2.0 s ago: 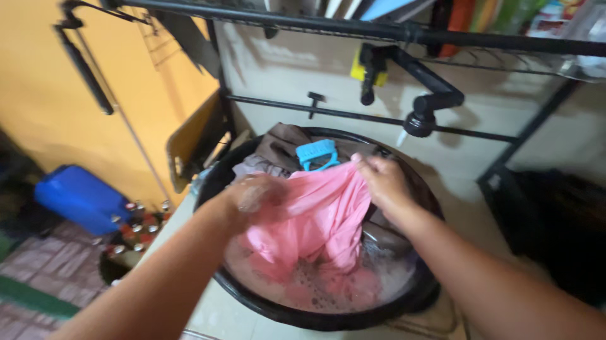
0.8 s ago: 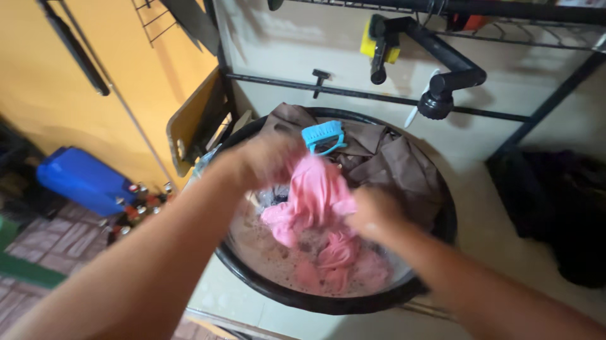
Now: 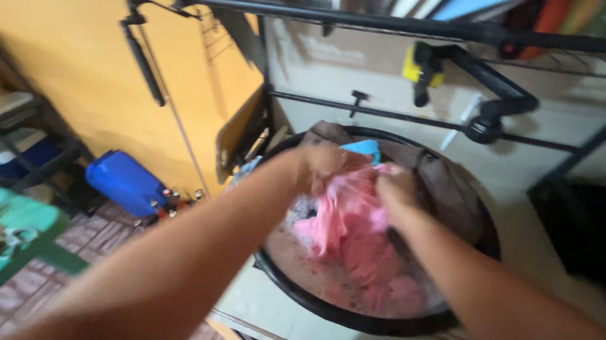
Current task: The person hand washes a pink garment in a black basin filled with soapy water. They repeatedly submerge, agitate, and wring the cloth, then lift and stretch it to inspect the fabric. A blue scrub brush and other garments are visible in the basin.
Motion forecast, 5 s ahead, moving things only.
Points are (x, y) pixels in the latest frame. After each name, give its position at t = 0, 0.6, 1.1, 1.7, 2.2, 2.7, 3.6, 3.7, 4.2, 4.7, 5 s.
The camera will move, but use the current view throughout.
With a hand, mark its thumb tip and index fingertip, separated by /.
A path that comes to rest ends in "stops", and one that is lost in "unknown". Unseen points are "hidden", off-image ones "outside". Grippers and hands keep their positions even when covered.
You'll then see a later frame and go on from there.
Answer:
pink garment: (355, 225) (358, 196) (336, 170) (308, 186) (356, 206) (341, 238) (342, 224) (345, 221) (355, 203) (363, 185) (359, 204)
left hand: (374, 163)/(382, 169) (312, 176)/(307, 173) (277, 100)/(286, 109) (331, 102)/(327, 114) (348, 140)/(350, 159) (352, 169)/(350, 173) (331, 221)/(295, 192) (336, 224)/(311, 193) (288, 165)/(294, 165) (249, 117)/(271, 123) (261, 163)/(270, 168)
right hand: (373, 167)/(367, 161) (438, 102)/(428, 98) (440, 110)/(432, 117) (327, 215)/(339, 195) (403, 143)/(377, 135) (321, 147)/(325, 151) (379, 194)/(386, 203) (375, 233)/(392, 242) (446, 182)/(424, 183) (493, 155)/(471, 159) (471, 169)/(450, 165)

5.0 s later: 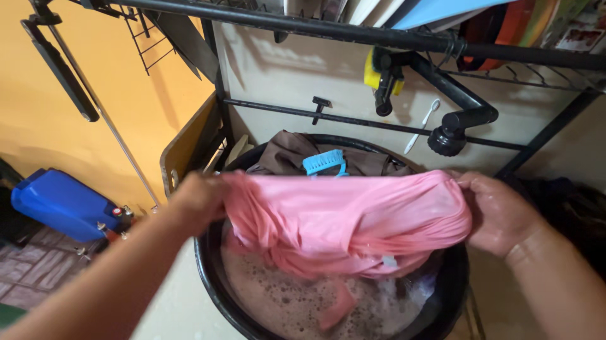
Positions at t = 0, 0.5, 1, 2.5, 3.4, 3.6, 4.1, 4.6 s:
pink garment: (343, 222) (350, 230) (317, 249) (311, 247) (333, 272) (328, 264) (318, 291) (314, 274)
left hand: (234, 182)/(245, 186) (319, 213)/(333, 218) (296, 163)/(307, 171) (317, 207)/(320, 200) (335, 185)/(353, 197) (325, 183)/(339, 198) (334, 275)/(320, 273) (321, 228)/(326, 232)
right hand: (453, 181)/(432, 178) (428, 222)/(405, 196) (367, 272)/(357, 259) (386, 176)/(349, 176) (321, 169)/(320, 188) (325, 193)/(319, 201) (319, 269)/(312, 262) (325, 271)/(317, 267)

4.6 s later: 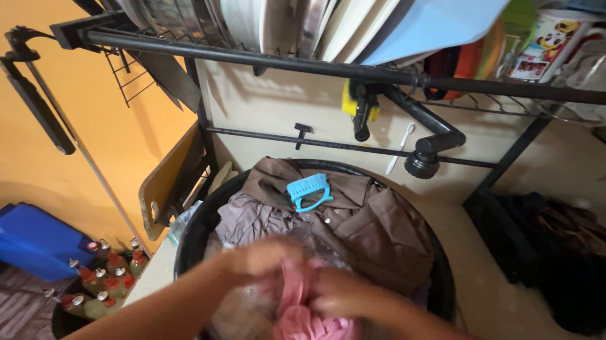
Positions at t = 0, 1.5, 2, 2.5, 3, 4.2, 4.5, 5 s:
pink garment: (301, 307) (310, 308) (315, 267) (304, 305) (302, 319) (307, 223) (315, 221) (316, 250)
left hand: (305, 260)/(311, 263) (328, 223)/(340, 229) (309, 223)/(307, 221) (303, 201)/(327, 210) (303, 222)/(313, 234) (200, 131)/(246, 142) (229, 149)/(261, 143) (299, 199)/(312, 184)
right hand: (313, 302)/(305, 298) (297, 212)/(304, 235) (343, 223)/(330, 223) (307, 209)/(313, 232) (265, 202)/(283, 240) (390, 200)/(365, 194) (405, 174)/(366, 161) (355, 184)/(337, 181)

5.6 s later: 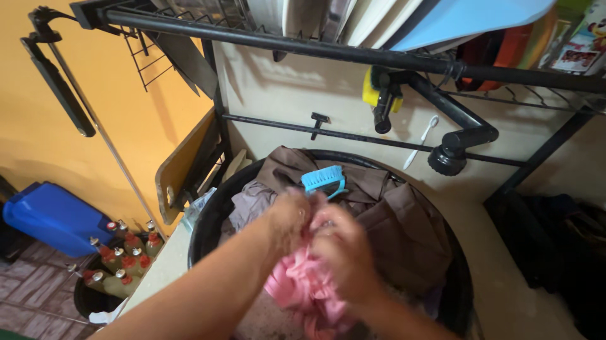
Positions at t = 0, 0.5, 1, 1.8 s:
pink garment: (305, 274) (317, 221) (315, 285) (306, 271)
left hand: (319, 192)/(322, 198) (299, 153)/(319, 155) (334, 226)/(352, 241) (295, 304)/(291, 312)
right hand: (314, 245)/(312, 251) (358, 230)/(340, 230) (287, 200)/(297, 228) (306, 311)/(301, 288)

